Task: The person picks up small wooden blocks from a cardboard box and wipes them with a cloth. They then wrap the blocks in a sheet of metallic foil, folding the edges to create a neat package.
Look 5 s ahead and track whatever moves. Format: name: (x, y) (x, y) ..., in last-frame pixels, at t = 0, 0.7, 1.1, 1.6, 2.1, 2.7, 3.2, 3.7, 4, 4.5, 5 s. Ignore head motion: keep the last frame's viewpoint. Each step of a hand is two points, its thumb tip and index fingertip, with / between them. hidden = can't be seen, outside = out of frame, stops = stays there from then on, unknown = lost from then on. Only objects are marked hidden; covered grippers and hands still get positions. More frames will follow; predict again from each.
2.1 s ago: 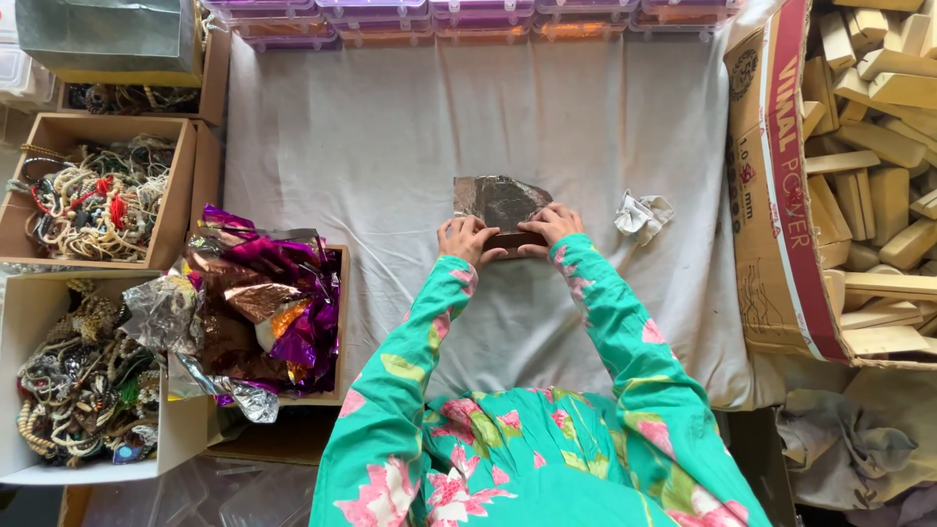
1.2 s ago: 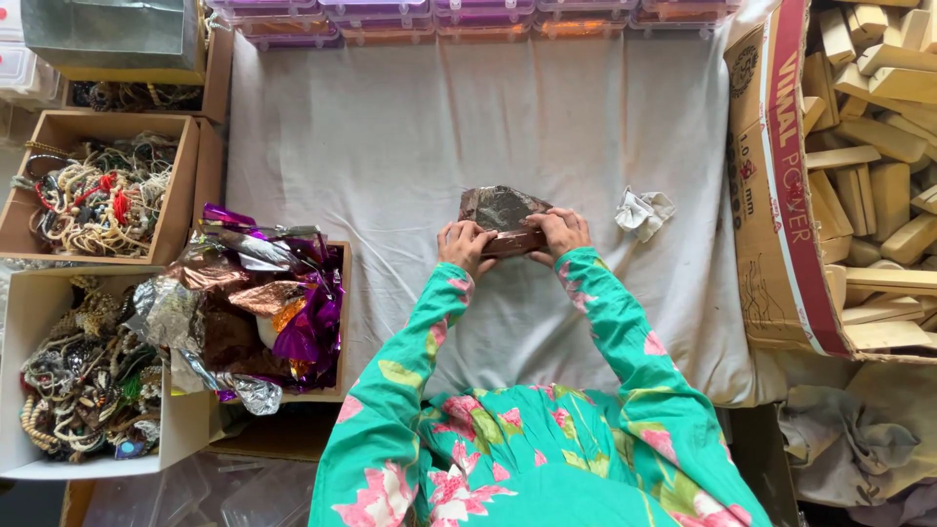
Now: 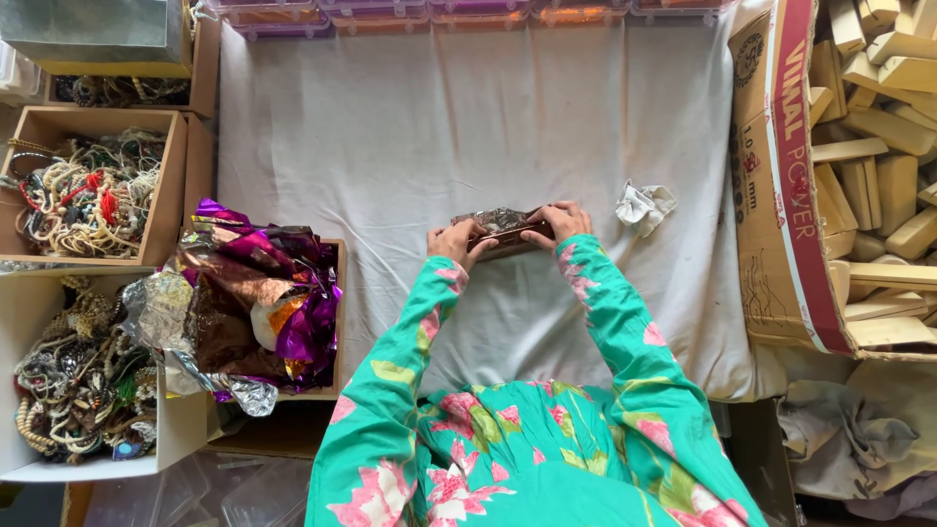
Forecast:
copper foil-wrapped package: (507, 233) (514, 235) (514, 238) (511, 238) (517, 235) (505, 222) (440, 174) (438, 168) (438, 168) (428, 175) (428, 175)
small white wiping cloth: (643, 206) (643, 206) (643, 206) (643, 206) (643, 206) (643, 206) (643, 206) (643, 206) (643, 206) (643, 206) (619, 204)
left hand: (496, 243)/(480, 233) (492, 225)/(489, 216) (500, 233)/(498, 221) (500, 257)/(501, 228) (492, 247)/(495, 233) (496, 248)/(486, 220) (437, 194)/(424, 182) (420, 183)/(412, 178) (422, 180)/(402, 167) (555, 371)/(560, 327) (517, 259)/(532, 259)
right hand: (523, 237)/(532, 219) (523, 238)/(534, 218) (523, 237)/(537, 179) (523, 233)/(529, 228) (497, 265)/(500, 230) (524, 262)/(558, 221) (533, 253)/(555, 222) (536, 252)/(557, 222) (537, 252)/(557, 222) (549, 250)/(566, 221) (625, 207)/(622, 193)

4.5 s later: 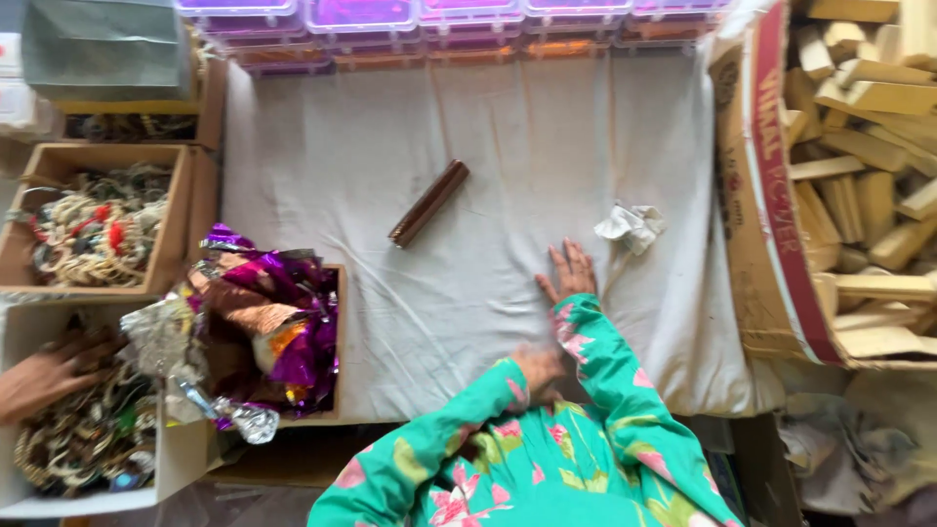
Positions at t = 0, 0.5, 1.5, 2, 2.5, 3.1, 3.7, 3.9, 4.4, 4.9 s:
small white wiping cloth: (630, 225) (606, 229) (535, 287) (534, 288) (533, 290) (534, 288) (534, 288) (530, 290) (479, 280) (579, 265)
small pale wooden block stack: hidden hidden hidden hidden hidden hidden (894, 235) (920, 210) (536, 264) (535, 263)
small pale wooden block stack: hidden hidden hidden hidden hidden hidden (876, 225) (895, 184) (504, 243) (504, 243)
left hand: (551, 394)/(555, 350) (511, 284)/(525, 284) (517, 290)/(522, 286) (517, 291)/(521, 288) (517, 292)/(521, 288) (517, 292)/(521, 288) (516, 291)/(520, 287) (514, 293)/(520, 291) (468, 290)/(472, 291) (522, 279)/(510, 271)
right hand: (541, 275)/(556, 246) (611, 232)/(608, 219) (866, 265)/(936, 258) (908, 229)/(908, 224) (811, 246)/(837, 236) (801, 245)/(818, 245) (908, 230)/(911, 230) (917, 217)/(917, 218) (551, 240)/(566, 210) (581, 275)/(583, 258)

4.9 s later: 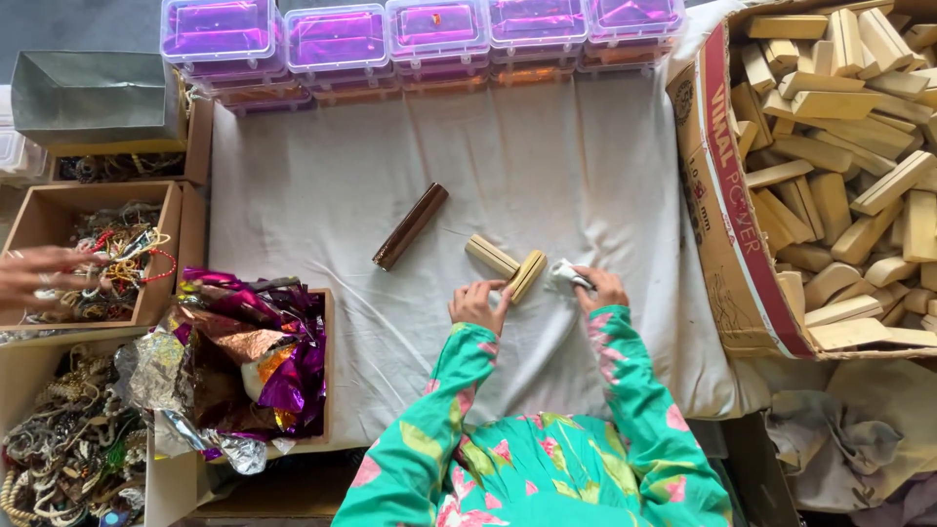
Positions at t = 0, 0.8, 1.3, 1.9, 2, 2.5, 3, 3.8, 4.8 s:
small white wiping cloth: (568, 275) (526, 271) (541, 284) (525, 280) (511, 294) (506, 290) (509, 293) (549, 282) (527, 296)
small pale wooden block stack: (526, 275) (512, 294) (516, 296) (507, 297) (522, 293) (522, 288) (528, 293) (526, 296) (545, 291)
left hand: (515, 292)/(502, 285) (502, 292)/(503, 285) (487, 288)/(495, 282) (485, 291)/(491, 281) (485, 292)/(491, 283) (486, 286)/(492, 277) (495, 288)/(501, 278) (502, 290)/(505, 281) (508, 292)/(513, 283)
right hand: (571, 285)/(572, 269) (540, 276)/(537, 258) (553, 285)/(540, 269) (529, 299)/(514, 282) (522, 311)/(505, 292) (511, 314)/(493, 297) (510, 314)/(494, 297) (551, 301)/(536, 289) (534, 317)/(518, 304)

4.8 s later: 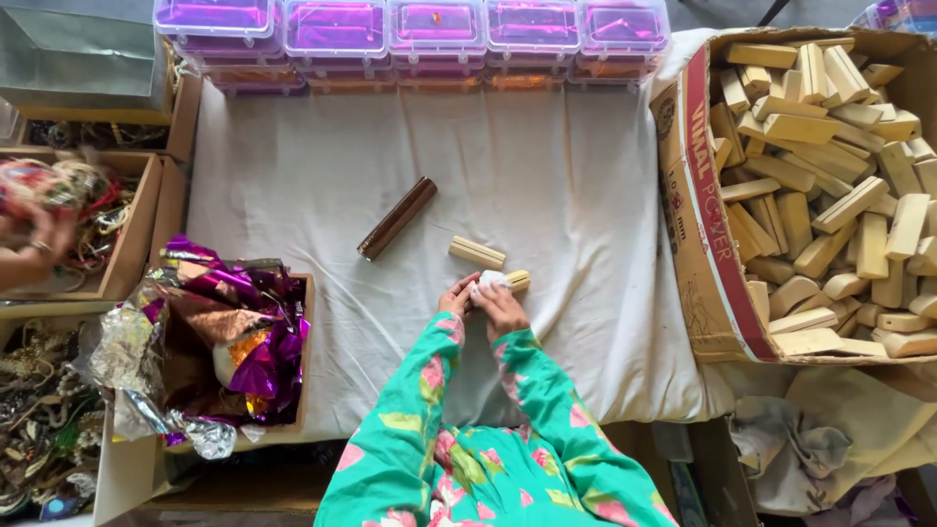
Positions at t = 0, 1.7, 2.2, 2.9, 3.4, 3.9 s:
small white wiping cloth: (489, 284) (439, 303) (455, 293) (469, 285) (479, 296) (509, 284)
right hand: (494, 305)/(479, 291) (458, 355)/(428, 347) unknown

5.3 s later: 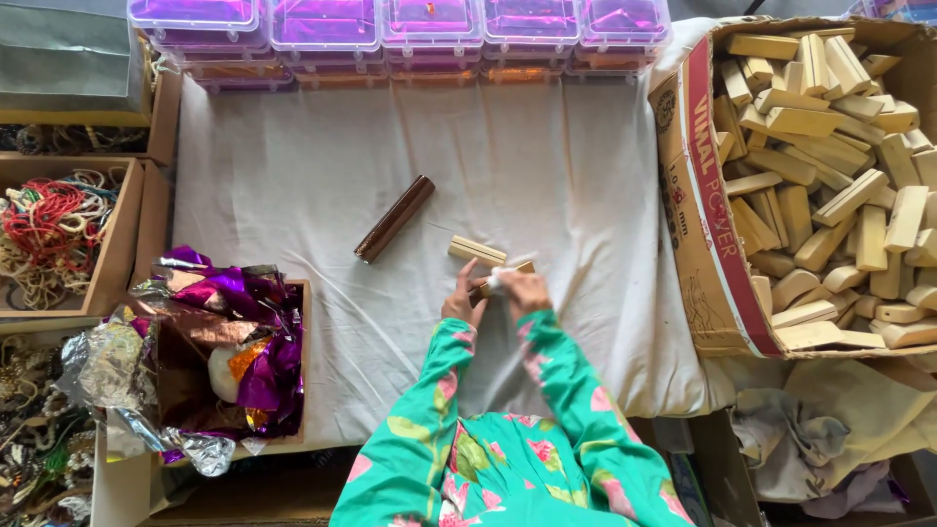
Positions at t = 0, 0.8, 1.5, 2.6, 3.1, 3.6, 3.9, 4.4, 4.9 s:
small white wiping cloth: (499, 277) (513, 273) (517, 257) (487, 280) (485, 285) (509, 273) (524, 255) (526, 253) (542, 259)
left hand: (487, 299)/(473, 259) (496, 300)/(488, 279) (497, 297)/(487, 277) (489, 295)/(481, 277) (489, 296)/(482, 278) (481, 282)/(486, 282) (478, 277)/(488, 286) stops
right hand: (512, 282)/(504, 269) (518, 282)/(507, 268) (526, 275)/(513, 260) (506, 289)/(491, 274) (508, 295)/(490, 279) (511, 294)/(498, 280) (524, 281)/(513, 261) (525, 280)/(513, 260) (552, 259)/(548, 249)

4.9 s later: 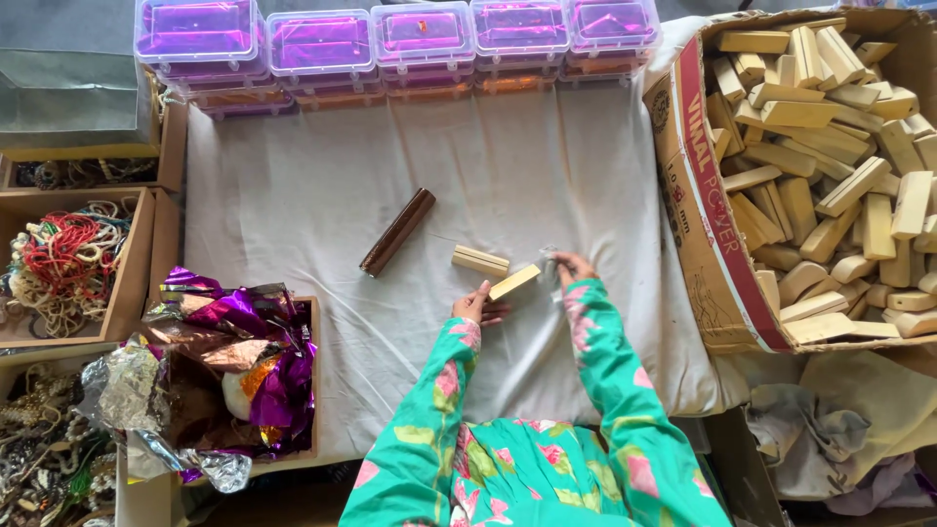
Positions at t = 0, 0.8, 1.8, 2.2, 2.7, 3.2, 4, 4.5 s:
small white wiping cloth: (549, 265) (528, 280) (519, 280) (531, 272) (536, 269) (539, 262) (516, 284) (529, 271)
left hand: (486, 282)/(497, 295) (488, 286)/(494, 287) (490, 287)/(493, 281) (487, 289)/(492, 288) (495, 293)/(494, 286) (499, 299)/(497, 283) (495, 294)/(496, 284) (499, 289)/(499, 295)
right hand: (559, 264)/(554, 255) (513, 291)/(515, 274) (521, 299)/(509, 279) (527, 296)/(515, 275) (543, 280)/(531, 263) (537, 279)/(524, 267) (523, 301)/(511, 284) (538, 285)/(533, 268)

